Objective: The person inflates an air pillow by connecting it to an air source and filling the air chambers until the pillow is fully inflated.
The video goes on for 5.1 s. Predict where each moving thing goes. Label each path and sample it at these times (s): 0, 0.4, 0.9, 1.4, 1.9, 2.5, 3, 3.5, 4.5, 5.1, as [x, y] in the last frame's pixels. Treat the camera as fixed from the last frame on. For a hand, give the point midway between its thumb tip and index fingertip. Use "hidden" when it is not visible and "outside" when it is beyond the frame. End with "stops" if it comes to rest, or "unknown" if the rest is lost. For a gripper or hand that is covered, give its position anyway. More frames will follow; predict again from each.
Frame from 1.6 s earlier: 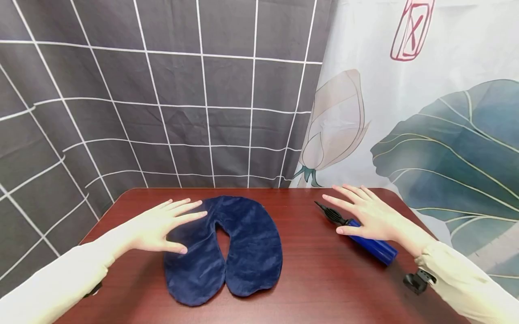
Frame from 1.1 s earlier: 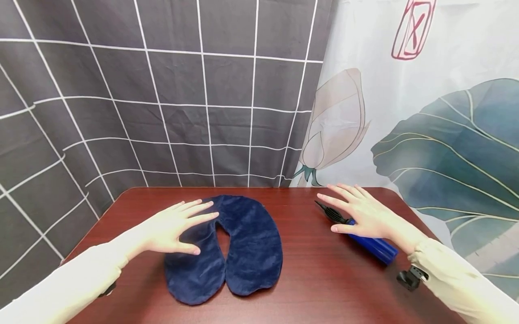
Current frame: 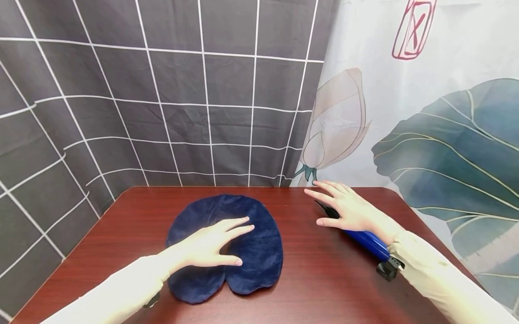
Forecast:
navy U-shaped inflatable neck pillow: [238, 212] [238, 212] [237, 220] stops
left hand: [251, 247] [256, 254] [257, 265] [258, 274] [251, 279] [235, 283] [221, 282] [214, 282] [254, 257] [257, 269]
right hand: [316, 208] [312, 209] [310, 210] [300, 209] [288, 211] [286, 215] [284, 218] [281, 221] [276, 224] [274, 229]

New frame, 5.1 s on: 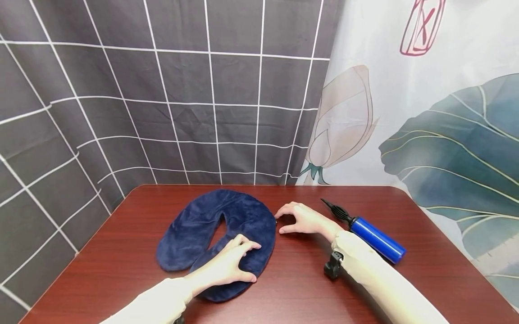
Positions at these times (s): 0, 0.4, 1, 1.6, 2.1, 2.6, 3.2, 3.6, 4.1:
left hand: [262, 266] [261, 268] [260, 270] [251, 277] [243, 280] [233, 281] [218, 279] [224, 276] [251, 265]
right hand: [280, 227] [280, 228] [278, 226] [280, 231] [281, 237] [278, 244] [272, 251] stops

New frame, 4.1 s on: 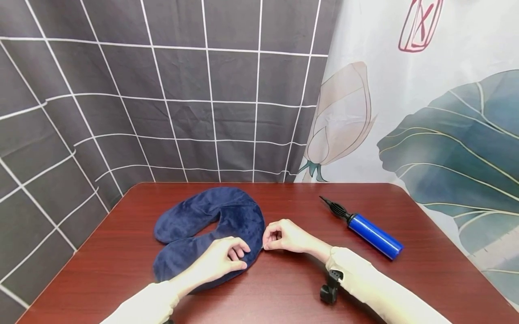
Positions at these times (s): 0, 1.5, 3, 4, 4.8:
left hand: [250, 262] [245, 272] [237, 278] [231, 282] [234, 281]
right hand: [267, 249] [274, 237] [277, 220] [281, 214] [282, 211]

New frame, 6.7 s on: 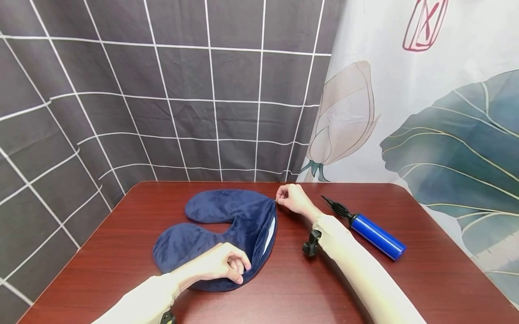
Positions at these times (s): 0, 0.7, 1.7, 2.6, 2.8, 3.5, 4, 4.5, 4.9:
navy U-shaped inflatable neck pillow: [243, 229] [243, 229] [241, 229] [238, 230] [238, 230] [238, 229] [239, 229] [239, 218] [238, 218]
left hand: [248, 280] [247, 280] [237, 279] [231, 278] [231, 278] [231, 278] [234, 275] [254, 240] [263, 240]
right hand: [282, 200] [279, 200] [281, 213] [272, 220] [272, 221] [271, 224] stops

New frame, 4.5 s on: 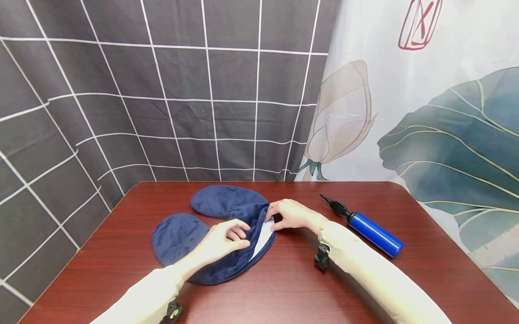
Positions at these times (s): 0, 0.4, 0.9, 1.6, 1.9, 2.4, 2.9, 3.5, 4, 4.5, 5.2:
navy U-shaped inflatable neck pillow: [238, 217] [236, 217] [237, 214] [235, 230] [232, 230] stops
left hand: [253, 239] [261, 238] [256, 233] [240, 230] [235, 231] [236, 235] stops
right hand: [271, 227] [270, 226] [270, 228] [270, 227] [270, 227] [270, 228] [267, 226] [256, 234] [259, 232] stops

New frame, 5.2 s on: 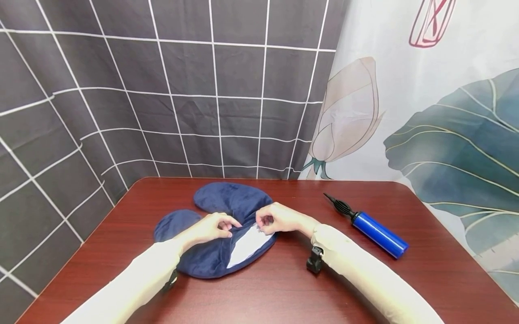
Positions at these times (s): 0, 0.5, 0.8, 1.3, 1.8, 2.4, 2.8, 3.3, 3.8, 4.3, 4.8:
left hand: [238, 233] [238, 233] [238, 233] [238, 233] [238, 233] [238, 233] [242, 226] [260, 231] [261, 234] stops

